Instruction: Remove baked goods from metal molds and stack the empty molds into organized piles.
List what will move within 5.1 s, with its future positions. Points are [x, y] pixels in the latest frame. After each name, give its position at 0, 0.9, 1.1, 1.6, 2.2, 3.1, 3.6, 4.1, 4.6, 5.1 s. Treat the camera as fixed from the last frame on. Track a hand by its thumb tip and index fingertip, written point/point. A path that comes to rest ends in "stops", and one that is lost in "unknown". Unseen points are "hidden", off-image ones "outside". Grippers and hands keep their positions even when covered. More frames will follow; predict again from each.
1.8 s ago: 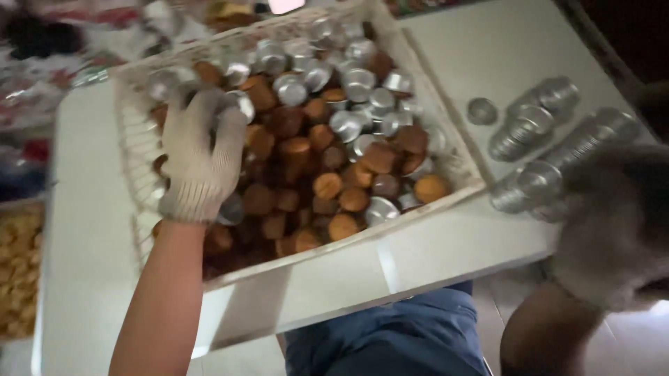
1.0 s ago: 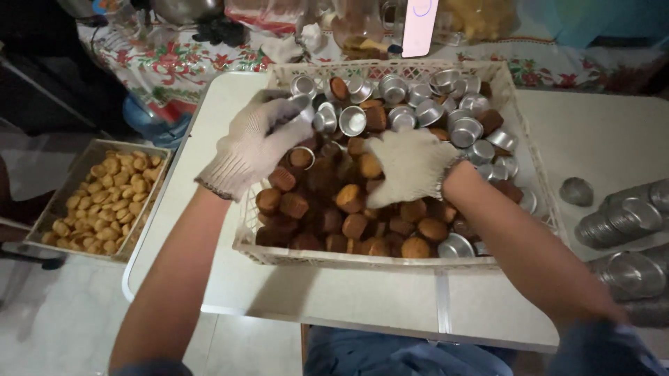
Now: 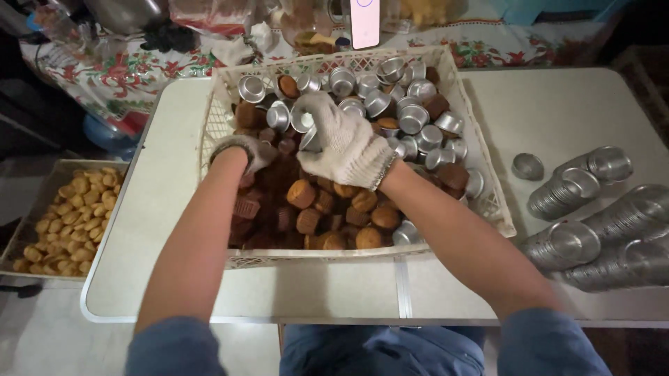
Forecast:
stack of nested metal molds: [304, 120] [325, 105] [327, 104] [333, 100] [322, 104] [312, 112] [306, 117] [313, 120] [310, 119] [297, 129]
metal mold with brown cake: hidden [293, 120] [310, 133] [297, 117] [282, 112] [295, 139] hidden hidden hidden hidden
left hand: [280, 147]/[261, 152] [305, 146]/[297, 112] [311, 143]/[314, 118] [304, 108]/[299, 95] [265, 76]/[281, 84] [286, 88]/[291, 96] [256, 182]/[239, 154] [217, 70]/[210, 58] [254, 104]/[242, 141] [280, 112]/[267, 138]
right hand: [294, 156]/[294, 104] [307, 105]/[333, 87] [326, 88]/[336, 85] [314, 105]/[314, 70] [304, 101]/[314, 91] [309, 97]/[308, 90] [287, 133]/[290, 99] [296, 121]/[288, 86] [297, 135]/[293, 94] [288, 139]/[280, 98]

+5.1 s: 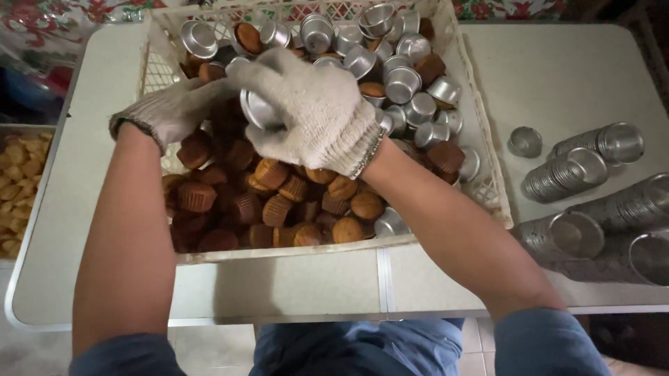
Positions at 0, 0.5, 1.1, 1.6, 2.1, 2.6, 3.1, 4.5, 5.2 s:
stack of nested metal molds: [261, 108] [309, 37] [313, 37] [302, 46] [288, 79] [284, 93] [289, 82] [301, 80] [301, 94]
small metal mold: [238, 71] [238, 71] [270, 76] [260, 71] [256, 74] [252, 76] hidden hidden hidden
left hand: [239, 81]/[226, 112] [278, 86]/[255, 50] [291, 85]/[268, 62] [291, 87]/[269, 65] [302, 123]/[302, 53] [259, 28]/[253, 43] [267, 39]/[231, 28] [202, 40]/[191, 26] [220, 99]/[215, 62]
right hand: [250, 120]/[235, 63] [281, 47]/[308, 0] [287, 51]/[310, 0] [278, 57]/[291, 13] [274, 100]/[282, 55] [267, 113]/[256, 58] [278, 110]/[275, 56] [282, 95]/[298, 70] [283, 103]/[293, 84]

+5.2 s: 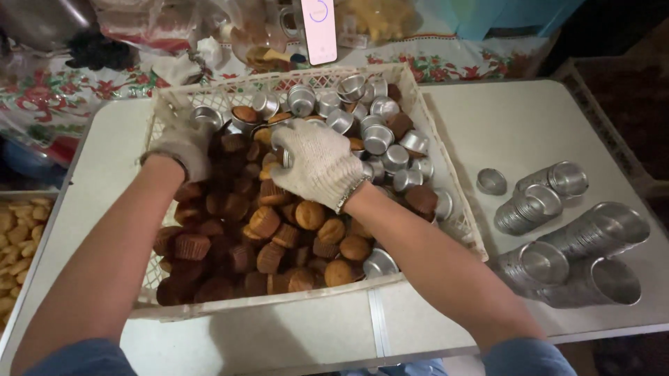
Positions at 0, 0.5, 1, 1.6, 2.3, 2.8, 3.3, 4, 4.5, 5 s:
stack of nested metal molds: [286, 157] [286, 160] [287, 161] [284, 164] [279, 148] [263, 137] [269, 182] [250, 162] [268, 150] [294, 131]
small metal mold: [206, 119] [206, 119] [206, 119] [230, 100] [217, 112] [186, 118] [235, 129] [209, 119] hidden hidden
metal mold with golden cake: hidden hidden hidden [245, 133] [250, 139] [204, 154] [252, 180] hidden hidden hidden
left hand: [214, 162]/[209, 131] [214, 165]/[203, 136] [212, 141]/[208, 123] [245, 100]/[260, 106] [234, 108]/[233, 105] [200, 109]/[207, 126] [245, 137]/[239, 136] [221, 105]/[185, 99] [249, 131]/[256, 145] [213, 142]/[195, 100]
right hand: [270, 165]/[279, 149] [273, 167]/[280, 151] [271, 169]/[277, 151] [270, 139]/[267, 125] [244, 159]/[255, 117] [243, 161]/[251, 118] [241, 144]/[264, 123] [231, 180]/[238, 128] [272, 178]/[281, 160] [264, 136]/[271, 101]

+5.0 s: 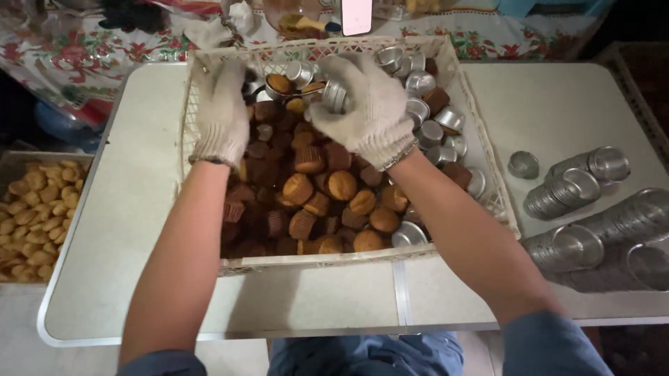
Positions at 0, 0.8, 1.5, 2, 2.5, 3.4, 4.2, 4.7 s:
stack of nested metal molds: [334, 96] [332, 101] [341, 86] [340, 82] [318, 108] [306, 116] [304, 124] [303, 131]
shiny metal mold with cake: hidden hidden hidden hidden [233, 82] [265, 137] [253, 123] [284, 124]
left hand: [246, 106]/[230, 62] [285, 101]/[271, 101] [302, 116]/[294, 88] [260, 55]/[291, 97] [235, 90]/[250, 88] [264, 145]/[273, 137] [248, 109]/[254, 103] [282, 114]/[272, 91]
right hand: [306, 98]/[312, 64] [303, 116]/[321, 63] [315, 97]/[335, 48] [312, 91]/[334, 41] [297, 123]/[300, 77] [293, 143]/[290, 91] [283, 154]/[286, 89] [282, 150]/[285, 97]

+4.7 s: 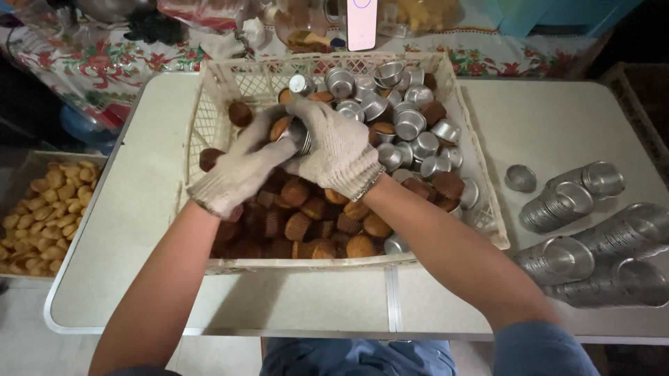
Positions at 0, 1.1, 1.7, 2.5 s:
stack of nested metal molds: [303, 138] [306, 137] [279, 173] [291, 137]
left hand: [283, 121]/[275, 100] [275, 126]/[271, 119] [284, 131]/[296, 140] [255, 105]/[276, 125]
right hand: [282, 155]/[288, 106] [282, 146]/[295, 122] [262, 171]/[276, 154] [290, 157]/[288, 140]

